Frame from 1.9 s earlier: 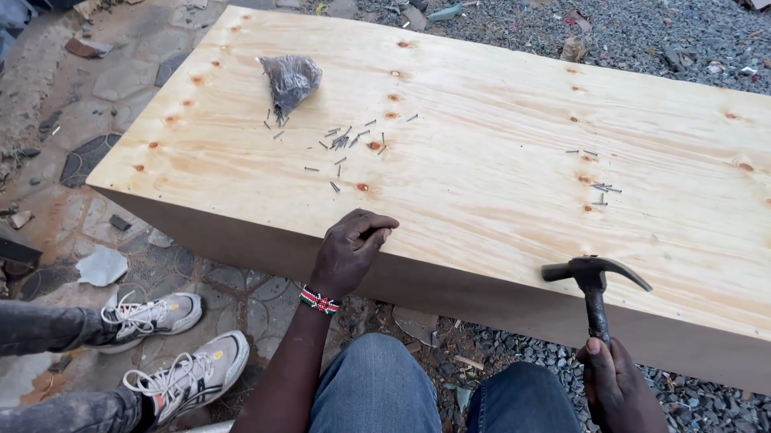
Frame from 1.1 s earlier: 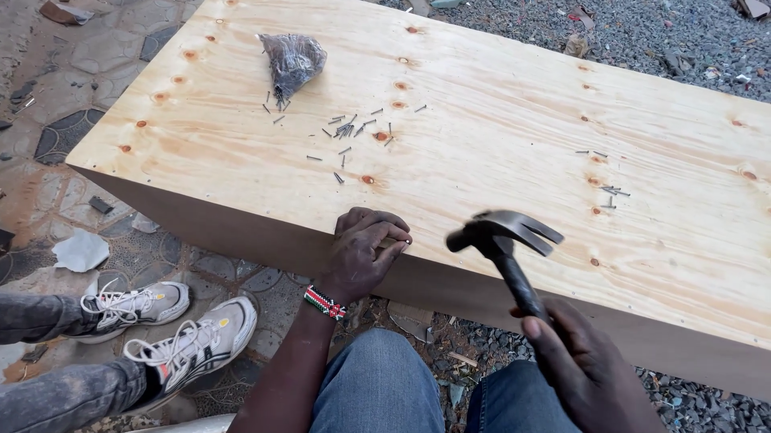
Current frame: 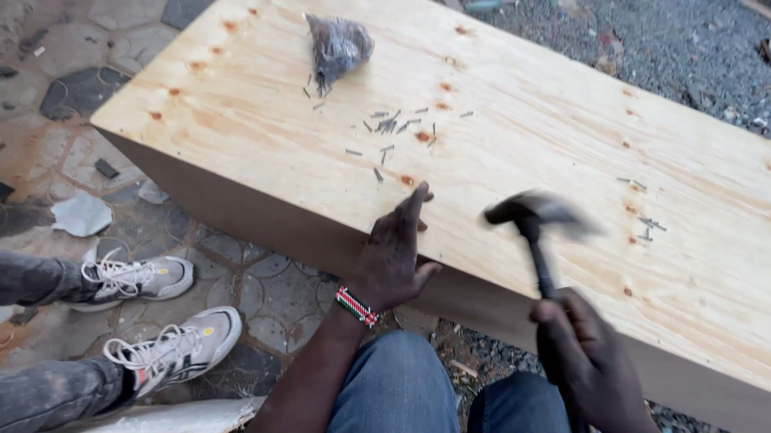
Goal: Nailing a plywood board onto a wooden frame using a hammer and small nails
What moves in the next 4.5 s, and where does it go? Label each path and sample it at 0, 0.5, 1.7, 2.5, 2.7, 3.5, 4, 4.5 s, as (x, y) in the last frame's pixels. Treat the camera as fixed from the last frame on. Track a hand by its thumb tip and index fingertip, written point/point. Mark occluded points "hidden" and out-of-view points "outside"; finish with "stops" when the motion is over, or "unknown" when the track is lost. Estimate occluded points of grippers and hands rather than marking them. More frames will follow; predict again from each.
claw hammer with dark handle: (537, 247) (471, 274) (612, 320) (612, 321) (594, 308) (332, 215) (350, 210) (485, 238)
small steel nail: (378, 174) (378, 174) hidden hidden hidden hidden hidden (398, 234)
left hand: (435, 270)/(420, 188) (438, 264)/(376, 192) (385, 147)/(381, 146) (259, 157)/(255, 137) (368, 216)/(368, 205) (404, 252)/(404, 238) (418, 250)/(410, 253) (397, 236)/(399, 237)
right hand: (538, 309)/(534, 327) (492, 319)/(501, 333) (604, 361)/(601, 385) (600, 353)/(595, 368) (588, 353)/(583, 372) (343, 231)/(365, 241) (358, 225)/(364, 243) (501, 276)/(494, 301)

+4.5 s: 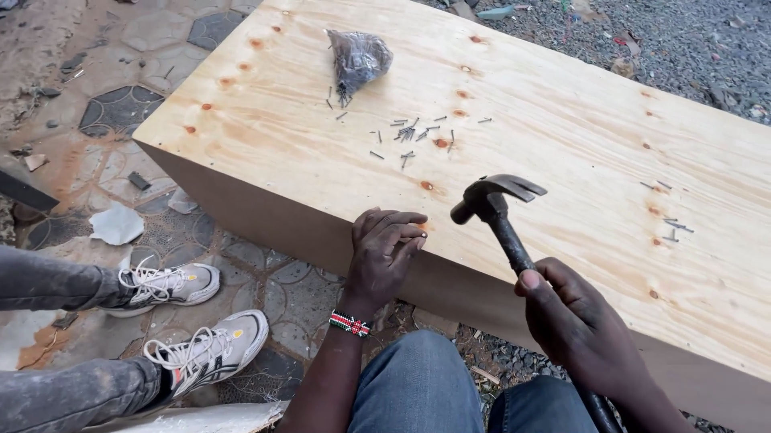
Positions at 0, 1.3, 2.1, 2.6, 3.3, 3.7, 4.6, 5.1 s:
claw hammer with dark handle: (508, 238) (528, 233) (473, 247) (590, 271) outside hidden outside outside
left hand: (421, 237)/(422, 238) (426, 253)/(412, 200) (426, 253)/(405, 196) (416, 235)/(419, 213) (715, 390)/(629, 353) outside outside outside
right hand: (526, 275)/(519, 300) (510, 293)/(507, 304) (497, 282)/(510, 297) (616, 314)/(627, 309) outside unknown

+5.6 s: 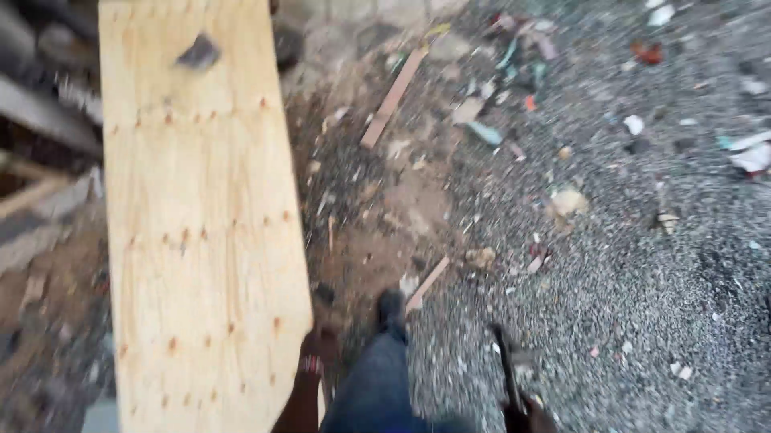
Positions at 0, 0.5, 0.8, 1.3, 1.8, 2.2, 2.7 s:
claw hammer with dark handle: (475, 362) (471, 117) outside outside outside outside (202, 6)
left hand: (336, 335)/(338, 334) (326, 218)/(327, 222) (339, 165)/(347, 172) (309, 43)/(315, 47) outside/(268, 3) outside/(279, 1) (225, 0)/(212, 7)

